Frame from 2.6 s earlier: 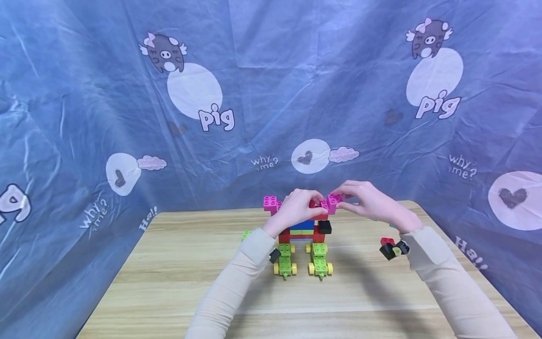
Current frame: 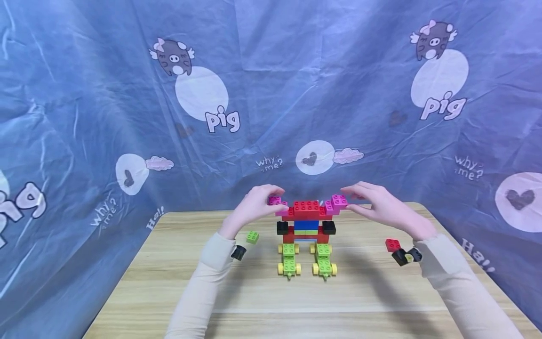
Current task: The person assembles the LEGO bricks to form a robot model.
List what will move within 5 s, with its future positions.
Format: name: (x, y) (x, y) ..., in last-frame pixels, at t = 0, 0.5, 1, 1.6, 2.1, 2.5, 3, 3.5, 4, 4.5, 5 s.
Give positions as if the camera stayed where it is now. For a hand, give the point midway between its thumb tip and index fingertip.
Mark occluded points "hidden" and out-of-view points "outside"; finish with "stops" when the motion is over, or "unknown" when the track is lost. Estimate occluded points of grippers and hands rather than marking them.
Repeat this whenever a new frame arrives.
small red square brick: (392, 245) (392, 245) (392, 245) (392, 245) (392, 246) (390, 240) (388, 223) (378, 201) (361, 192) (336, 192) (319, 194)
left hand: (291, 202) (284, 205) stops
right hand: (353, 202) (373, 214) (396, 235) (403, 247) (403, 250) (402, 243) (401, 226) (393, 206) (375, 195) (349, 195) (330, 198)

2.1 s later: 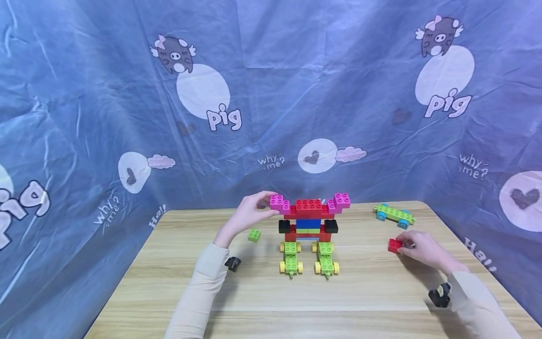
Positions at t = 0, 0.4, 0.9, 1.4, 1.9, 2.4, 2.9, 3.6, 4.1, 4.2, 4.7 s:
small red square brick: (395, 246) (393, 239) (391, 223) (382, 202) (365, 192) (338, 192) (322, 194) (311, 198) stops
right hand: (406, 249) (404, 242) (404, 225) (396, 205) (377, 194) (352, 194) (333, 197) (319, 200) (316, 202) stops

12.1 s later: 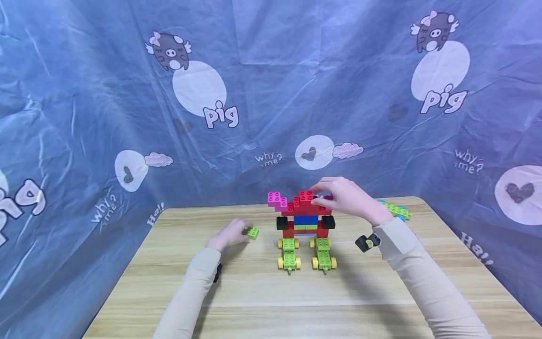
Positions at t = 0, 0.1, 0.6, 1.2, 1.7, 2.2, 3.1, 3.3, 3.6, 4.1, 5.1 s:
small lime green square brick: (252, 233) (252, 234) (252, 236) (248, 231) (245, 208) (246, 193) (287, 188) (292, 190) (299, 190) (305, 191) (306, 192)
left hand: (256, 236) (255, 238) (254, 239) (250, 232) (245, 210) (246, 195) (288, 190) (294, 191) (301, 191) (306, 192) (307, 193)

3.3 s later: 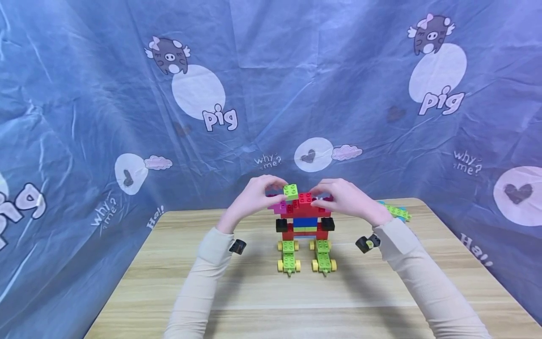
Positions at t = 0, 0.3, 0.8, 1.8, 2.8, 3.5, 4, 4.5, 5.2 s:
small lime green square brick: (290, 192) (298, 192) (303, 193) stops
left hand: (292, 193) (299, 193) (305, 194) stops

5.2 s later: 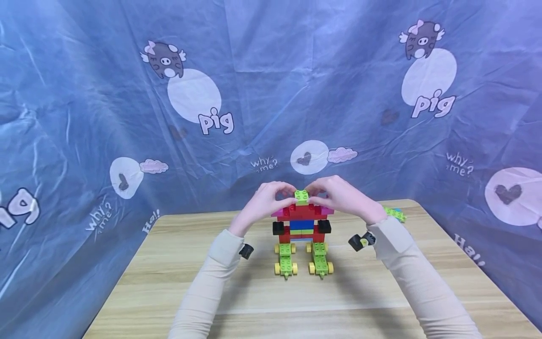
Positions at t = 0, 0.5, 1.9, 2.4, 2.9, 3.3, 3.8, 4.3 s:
green car base with blue wheels: (394, 215) (394, 215) (394, 215) (382, 211) (380, 211) (382, 215) (383, 221) (386, 229)
left hand: (303, 198) (299, 198) (277, 207) stops
right hand: (311, 200) (312, 199) (379, 199) (391, 212) (393, 223) (395, 225) (399, 229) (401, 229)

